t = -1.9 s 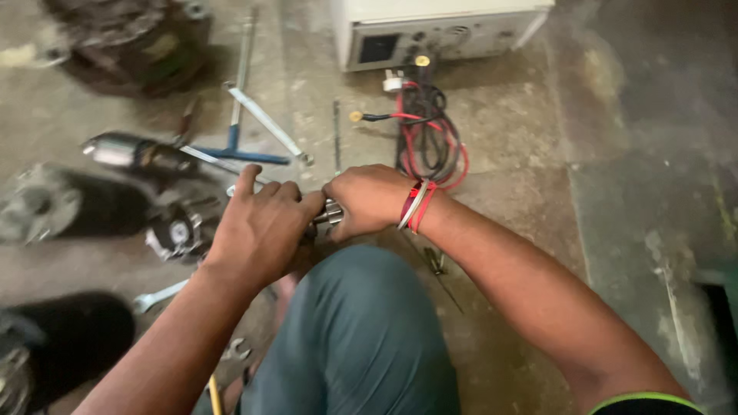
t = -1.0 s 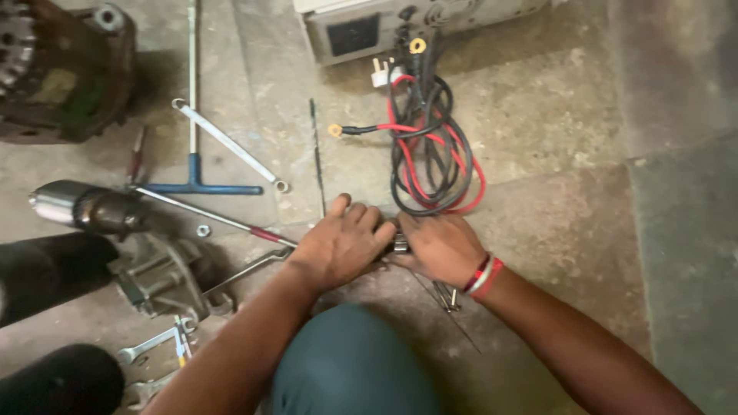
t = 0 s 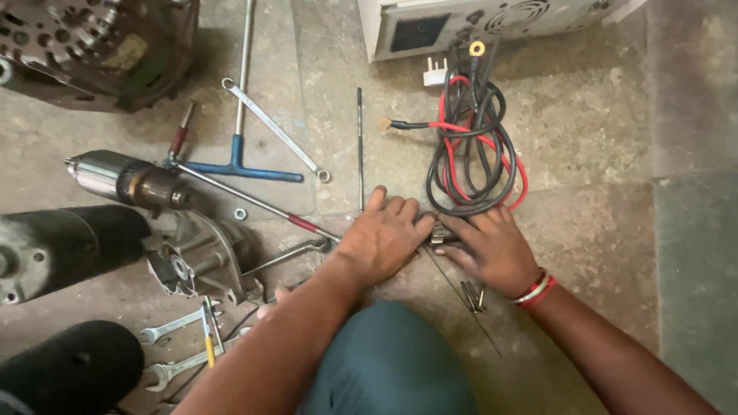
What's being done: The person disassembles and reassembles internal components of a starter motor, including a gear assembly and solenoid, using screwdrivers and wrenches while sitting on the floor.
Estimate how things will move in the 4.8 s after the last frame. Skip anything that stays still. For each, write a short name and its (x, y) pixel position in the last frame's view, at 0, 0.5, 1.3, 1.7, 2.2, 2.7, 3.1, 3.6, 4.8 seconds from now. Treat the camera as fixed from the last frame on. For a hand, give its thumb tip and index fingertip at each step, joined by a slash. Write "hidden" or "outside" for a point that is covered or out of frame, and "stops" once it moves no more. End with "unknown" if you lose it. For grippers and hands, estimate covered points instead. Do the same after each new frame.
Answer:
starter drive pinion shaft assembly: (434, 234) (434, 235) (452, 235) (460, 235) (457, 236) (457, 233) (444, 231) (434, 228) (435, 221)
red T-handle socket wrench: (254, 201) (254, 201) (256, 186) (275, 190) (274, 191) (257, 144) (652, 232) (514, 300) (517, 316)
left hand: (410, 235)/(416, 226) (417, 232)/(421, 224) (445, 243)/(450, 219) (448, 242)/(448, 222) (442, 247)/(442, 224) (438, 238)/(442, 222) (422, 231)/(426, 225) (413, 245)/(415, 223) (412, 242)/(415, 219)
right hand: (440, 256)/(441, 215) (432, 251)/(434, 210) (283, 211)/(297, 194) (295, 209)/(301, 195) (296, 212)/(292, 194) (290, 193)/(283, 174) (657, 239)/(653, 219) (531, 361)/(530, 334) (534, 352)/(534, 325)

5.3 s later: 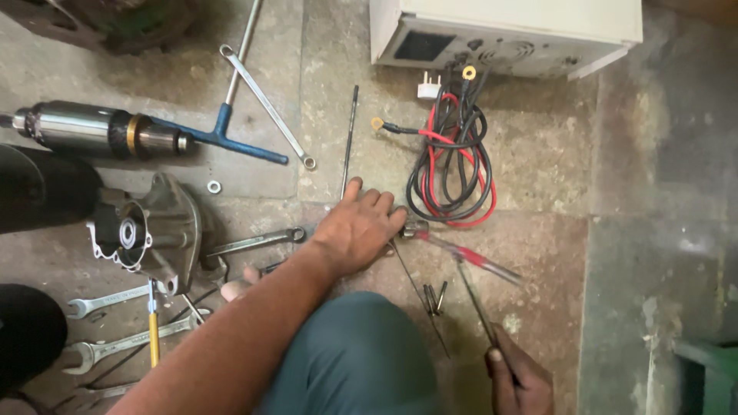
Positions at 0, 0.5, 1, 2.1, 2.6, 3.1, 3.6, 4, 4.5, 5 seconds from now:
starter drive pinion shaft assembly: (409, 229) (410, 229) (410, 232) (412, 229) (412, 229) (411, 230) (409, 226) (388, 217) outside outside
red T-handle socket wrench: (481, 311) (474, 307) (468, 312) (478, 317) (481, 319) (482, 325) (468, 326) (412, 340) hidden hidden
left hand: (384, 230)/(389, 223) (385, 230)/(391, 224) (384, 233)/(389, 224) (387, 232)/(395, 221) (388, 233)/(396, 223) (387, 233)/(396, 223) (385, 231)/(396, 220) (367, 233)/(378, 205) outside outside
right hand: (492, 350)/(495, 324) (486, 344)/(489, 320) (480, 348)/(484, 325) (481, 354)/(486, 328) (484, 350)/(487, 326) (483, 351)/(487, 328) (474, 362)/(476, 341) (426, 387)/(424, 372) (450, 321)/(453, 307) outside

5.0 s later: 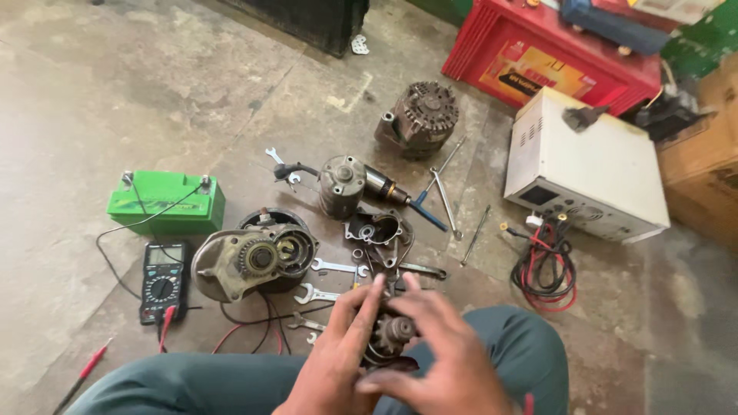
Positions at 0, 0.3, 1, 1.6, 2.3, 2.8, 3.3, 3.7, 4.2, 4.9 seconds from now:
starter drive pinion shaft assembly: (389, 337) (367, 324) (366, 326) (365, 324) (364, 326) (356, 334) (353, 339) (355, 340) (369, 345) (366, 333)
left hand: (385, 367)/(376, 278) (365, 354)/(338, 265) (380, 333)/(370, 298) (378, 358)/(370, 321) (375, 355)/(359, 326) (370, 358)/(368, 301) (341, 365)/(383, 351) (341, 368)/(387, 343) (359, 347)/(399, 364) (364, 303)/(388, 322)
right hand: (379, 381)/(400, 306) (354, 347)/(366, 299) (367, 351)/(373, 307) (387, 308)/(376, 293) (390, 311)/(386, 298) (373, 341)/(381, 317) (377, 306)/(366, 307) (370, 335)/(366, 314) (397, 291)/(382, 278) (383, 295)/(377, 279)

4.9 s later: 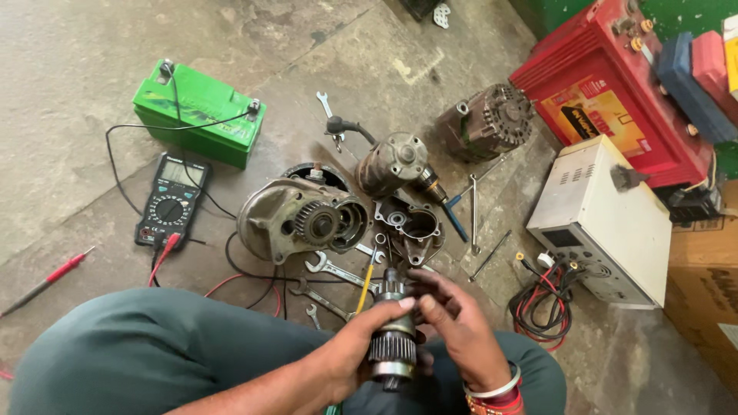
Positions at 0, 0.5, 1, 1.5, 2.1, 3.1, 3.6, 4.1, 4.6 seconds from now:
starter drive pinion shaft assembly: (393, 332) (382, 321) (374, 317) (368, 312) (365, 307) (360, 307) (361, 310) (365, 310) (359, 307)
left hand: (403, 301)/(417, 325) (386, 286)/(404, 307) (361, 278)/(391, 308) (359, 277)/(387, 299) (352, 276)/(373, 289) (347, 270)/(379, 294) (357, 280)/(371, 299) (358, 283)/(374, 304) (347, 275)/(375, 300)
right hand: (425, 298)/(413, 275) (438, 314)/(431, 300) (422, 314)/(428, 283) (388, 332)/(408, 273) (380, 324)/(406, 273) (368, 393)/(378, 332) (365, 390)/(374, 338) (378, 399)/(383, 336) (371, 394)/(373, 332)

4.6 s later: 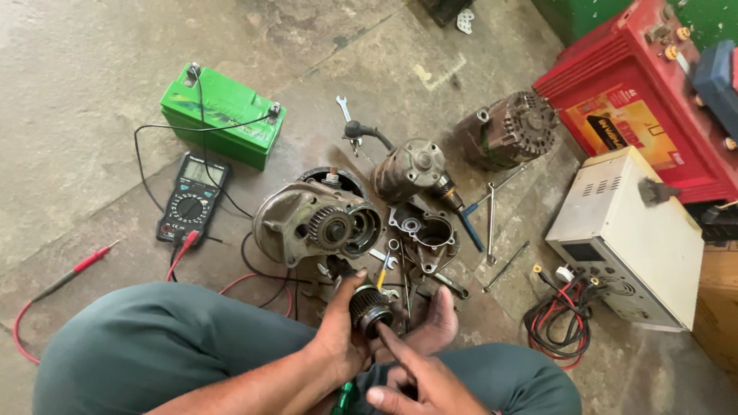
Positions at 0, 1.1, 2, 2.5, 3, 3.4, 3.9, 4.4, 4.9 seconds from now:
starter drive pinion shaft assembly: (369, 308) (409, 329) (408, 339) (398, 336) (392, 330) (388, 341) (385, 332) (376, 328) hidden
left hand: (358, 275)/(385, 302) (418, 363)/(392, 336) (404, 390)/(379, 351) (394, 366)/(376, 330) (376, 360)/(367, 322) (363, 367)/(354, 337) (368, 352)/(360, 323) (367, 354)/(363, 312) (376, 347)/(387, 312)
right hand: (378, 395)/(382, 334) (417, 332)/(430, 296) (442, 338)/(435, 310) (405, 330)/(421, 320) (409, 339)/(420, 312) (426, 347)/(442, 294) (395, 335)/(412, 334) (416, 344)/(432, 302) (329, 266)/(366, 208)

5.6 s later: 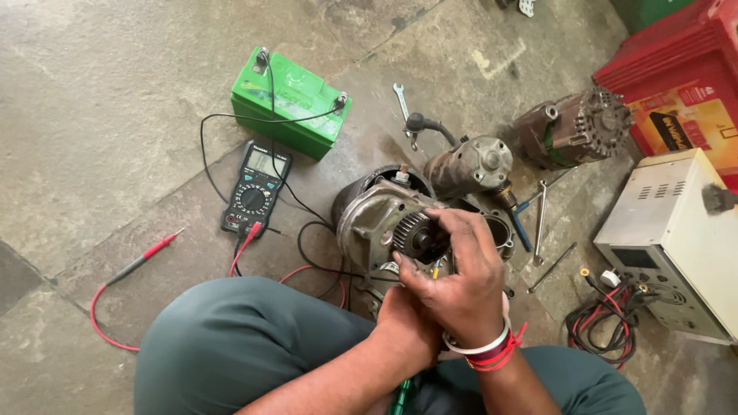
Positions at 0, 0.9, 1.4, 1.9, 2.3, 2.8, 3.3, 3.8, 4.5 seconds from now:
starter drive pinion shaft assembly: hidden (446, 326) (441, 301) (436, 312) (436, 301) (442, 298) stops
steel ring-shaped gear: (420, 237) (500, 250) (519, 305) (475, 278) (458, 270) (476, 269) (454, 258) (446, 251) (441, 248)
left hand: (435, 336)/(440, 310) (423, 348)/(419, 327) (447, 335)/(430, 317) (449, 305)/(454, 311) (453, 297)/(436, 310) (469, 297)/(461, 314) (468, 288)/(461, 306) (472, 290)/(459, 313) (465, 295)/(455, 305)
right hand: (403, 257)/(436, 211) (526, 272)/(494, 229) (569, 296)/(486, 285) (495, 299)/(476, 252) (450, 293)/(466, 245) (459, 291)/(497, 247) (443, 280)/(468, 236) (438, 277)/(459, 230) (440, 273)/(442, 229)

